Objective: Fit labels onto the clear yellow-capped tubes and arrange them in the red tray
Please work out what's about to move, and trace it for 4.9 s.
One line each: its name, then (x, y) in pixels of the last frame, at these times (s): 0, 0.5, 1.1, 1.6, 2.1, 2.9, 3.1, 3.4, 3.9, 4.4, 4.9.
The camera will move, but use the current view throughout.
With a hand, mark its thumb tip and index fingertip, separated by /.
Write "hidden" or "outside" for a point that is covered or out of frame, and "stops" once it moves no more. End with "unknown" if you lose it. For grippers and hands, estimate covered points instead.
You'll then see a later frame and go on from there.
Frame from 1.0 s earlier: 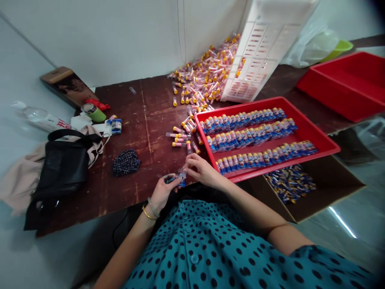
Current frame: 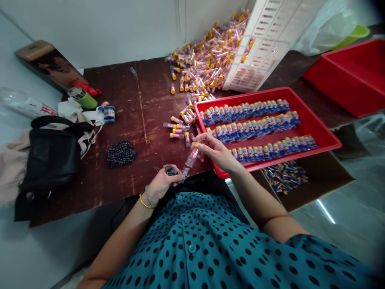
stack of blue labels: (173, 172) (173, 170) (171, 168) (181, 169) (185, 166) (182, 164) (182, 166) (178, 165) (170, 162) (166, 158) (172, 162)
clear yellow-capped tube: (192, 156) (190, 161) (194, 154) (193, 164) (194, 165) (215, 141) (218, 128) (203, 117) stops
clear yellow-capped tube: (187, 140) (187, 140) (187, 140) (187, 140) (187, 140) (187, 140) (187, 140) (187, 140) (191, 144) (196, 150) (192, 145)
left hand: (186, 177)/(180, 175) (185, 172)/(181, 173) (185, 173)/(179, 171) (193, 169)/(194, 168) (197, 166)/(196, 164) (189, 159)/(192, 158) (190, 161)/(192, 163) (185, 160)/(188, 163) (180, 161)/(178, 160) (181, 155)/(177, 155) (185, 162)/(181, 163)
right hand: (197, 145)/(194, 142) (188, 166)/(188, 165) (201, 148)/(201, 144) (195, 161)/(196, 160) (196, 165)/(196, 160) (220, 134)/(218, 132) (221, 122)/(222, 121) (202, 117)/(203, 118) (183, 133)/(180, 131) (194, 150)/(190, 148) (193, 144)/(190, 142)

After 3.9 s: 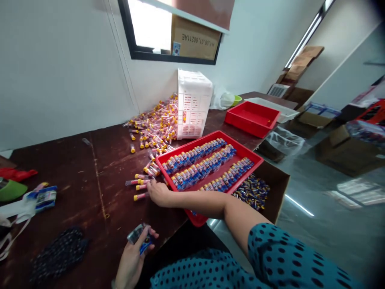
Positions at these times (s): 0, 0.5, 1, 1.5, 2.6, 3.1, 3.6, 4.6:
stack of blue labels: (140, 238) (133, 235) (141, 237) (146, 238) (158, 233) (154, 234) (145, 240) (147, 242)
clear yellow-capped tube: (160, 202) (166, 210) (160, 206) (162, 213) (168, 226) (184, 164) (168, 168) hidden
left hand: (152, 230)/(150, 229) (151, 224)/(146, 225) (156, 231)/(152, 233) (164, 235)/(156, 235) (168, 225)/(171, 224) (161, 222)/(166, 225) (152, 228)/(158, 229) (154, 231)/(157, 227)
right hand: (151, 193)/(148, 191) (164, 211)/(159, 211) (161, 207)/(157, 204) (163, 208)/(160, 202) (169, 223)/(169, 218) (182, 163)/(181, 160) (166, 160)/(168, 159) (186, 150)/(187, 147)

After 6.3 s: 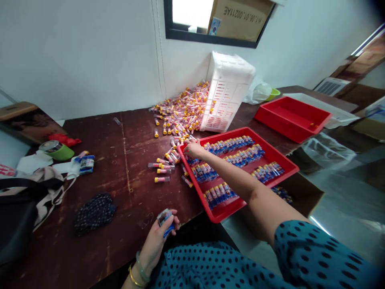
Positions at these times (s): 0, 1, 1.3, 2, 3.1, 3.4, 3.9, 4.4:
stack of blue labels: (166, 222) (164, 226) (167, 211) (168, 214) (183, 160) hidden hidden hidden
left hand: (175, 215)/(176, 212) (173, 219)/(175, 214) (176, 206)/(177, 201) (177, 208)/(178, 205) (187, 160)/(189, 160) stops
right hand: (185, 153)/(185, 155) (188, 153)/(186, 154) (190, 163)/(183, 151) (191, 158)/(186, 146) (188, 153)/(189, 155) (192, 161)/(186, 149) (194, 164)/(184, 150) (196, 162)/(188, 147)

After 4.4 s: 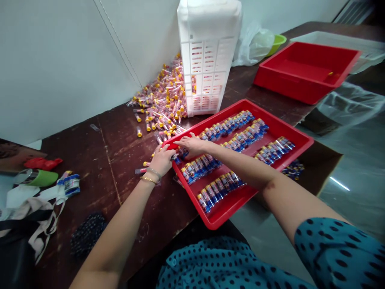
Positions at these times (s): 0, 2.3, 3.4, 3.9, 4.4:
stack of blue labels: hidden (114, 221) (117, 221) (120, 230) (125, 238)
left hand: (171, 158)/(177, 157) (123, 213)/(127, 208) (129, 213)/(131, 210) (130, 222)/(133, 216) (133, 225)/(139, 222)
right hand: (186, 160)/(173, 145) (206, 140)/(211, 145) (214, 131)/(213, 131) (210, 145)/(204, 127) (178, 152)/(175, 145)

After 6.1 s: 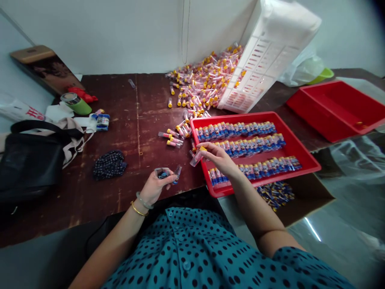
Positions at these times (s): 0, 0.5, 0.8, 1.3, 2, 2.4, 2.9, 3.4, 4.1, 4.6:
stack of blue labels: (164, 174) (166, 175) (162, 177) (155, 175) (172, 176) (174, 174) (167, 173) (160, 171) (173, 159) (179, 159)
clear yellow-capped tube: (198, 157) (187, 166) (185, 171) (177, 163) (183, 175) (194, 159) (200, 127) (201, 131) stops
clear yellow-capped tube: (173, 144) (173, 144) (173, 144) (173, 144) (173, 144) (173, 144) (173, 144) (170, 139) (189, 153) (198, 153)
left hand: (178, 176)/(172, 175) (177, 174)/(174, 178) (172, 175)/(170, 177) (168, 178)/(165, 178) (180, 175)/(181, 175) (182, 168)/(185, 169) (175, 169)/(177, 168) (169, 168)/(170, 167) (184, 156)/(183, 157) (188, 155)/(188, 157)
right hand: (201, 152)/(197, 148) (181, 167)/(182, 169) (181, 172)/(181, 171) (186, 156)/(183, 154) (183, 176)/(184, 168) (199, 152)/(198, 146) (200, 118)/(200, 118) (168, 143)/(167, 143) (193, 155)/(195, 152) (200, 153)/(199, 155)

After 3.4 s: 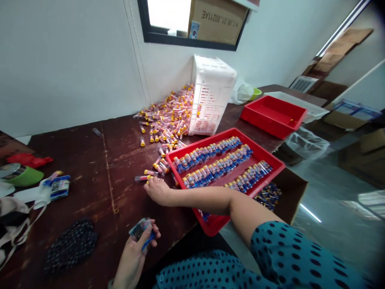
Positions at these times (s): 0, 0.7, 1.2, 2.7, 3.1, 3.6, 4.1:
stack of blue labels: (143, 233) (155, 212) (162, 210) (165, 221) (163, 222) (168, 223) (169, 223)
clear yellow-capped tube: (150, 181) (172, 199) (180, 195) (188, 186) (187, 188) (186, 197) (193, 188)
left hand: (153, 224)/(154, 221) (166, 204)/(167, 204) (170, 203)/(172, 204) (179, 220)/(172, 221) (178, 226)/(170, 222) (183, 229)/(175, 225) (184, 229)/(176, 227)
right hand: (149, 189)/(148, 188) (175, 201)/(177, 195) (182, 195)/(182, 197) (191, 185)/(188, 190) (191, 185)/(186, 186) (190, 193)/(191, 190) (196, 184)/(199, 183)

